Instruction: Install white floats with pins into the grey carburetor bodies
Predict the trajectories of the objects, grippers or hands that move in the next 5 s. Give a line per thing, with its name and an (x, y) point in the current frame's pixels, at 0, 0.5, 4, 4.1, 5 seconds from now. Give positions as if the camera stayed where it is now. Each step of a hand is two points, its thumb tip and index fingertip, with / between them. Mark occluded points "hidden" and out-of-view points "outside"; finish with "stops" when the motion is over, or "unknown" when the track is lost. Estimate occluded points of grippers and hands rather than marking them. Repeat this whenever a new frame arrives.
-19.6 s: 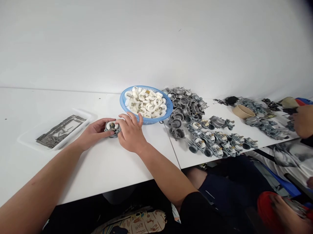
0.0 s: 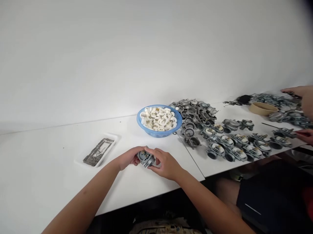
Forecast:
grey carburetor body: (147, 159) (134, 150) (134, 149) stops
left hand: (145, 148)/(144, 156) (135, 158)/(131, 142) (135, 155)/(133, 143) (136, 155)/(133, 144) (135, 154)/(132, 140)
right hand: (150, 167)/(145, 148) (134, 160)/(136, 149) unknown

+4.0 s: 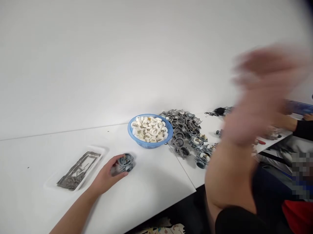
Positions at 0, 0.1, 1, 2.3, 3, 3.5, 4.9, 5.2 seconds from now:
white plastic float: hidden hidden (149, 121) (120, 160) (114, 153) (116, 158) (121, 154) (121, 155)
left hand: (125, 170)/(123, 156) (126, 170)/(123, 157) (126, 169)/(122, 153) (118, 164)/(120, 159) (111, 157)/(111, 152) (114, 160)/(115, 155) (127, 168)/(124, 152) (120, 162)/(118, 149)

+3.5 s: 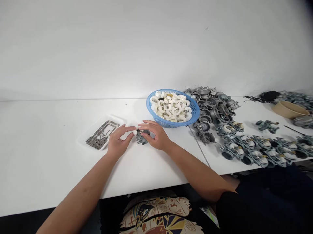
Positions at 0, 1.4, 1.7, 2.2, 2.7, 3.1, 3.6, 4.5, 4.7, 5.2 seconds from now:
white plastic float: (136, 131) (141, 128) (140, 130) (141, 131) (141, 131) (140, 133) (142, 134) (141, 134) stops
left hand: (134, 133)/(135, 129) (146, 143)/(143, 127) (140, 136)/(138, 123) (143, 139)/(140, 127) (142, 137)/(138, 129) (143, 139)/(138, 131) (144, 140)/(141, 132) (144, 142)/(140, 132) (144, 141)/(138, 133) (142, 140)/(139, 130)
right hand: (142, 133)/(139, 129) (145, 136)/(143, 131) (143, 133)/(141, 127) (149, 127)/(142, 125) (146, 127)/(142, 127) (142, 132)/(138, 128) (147, 146)/(137, 128) (143, 149)/(142, 133) stops

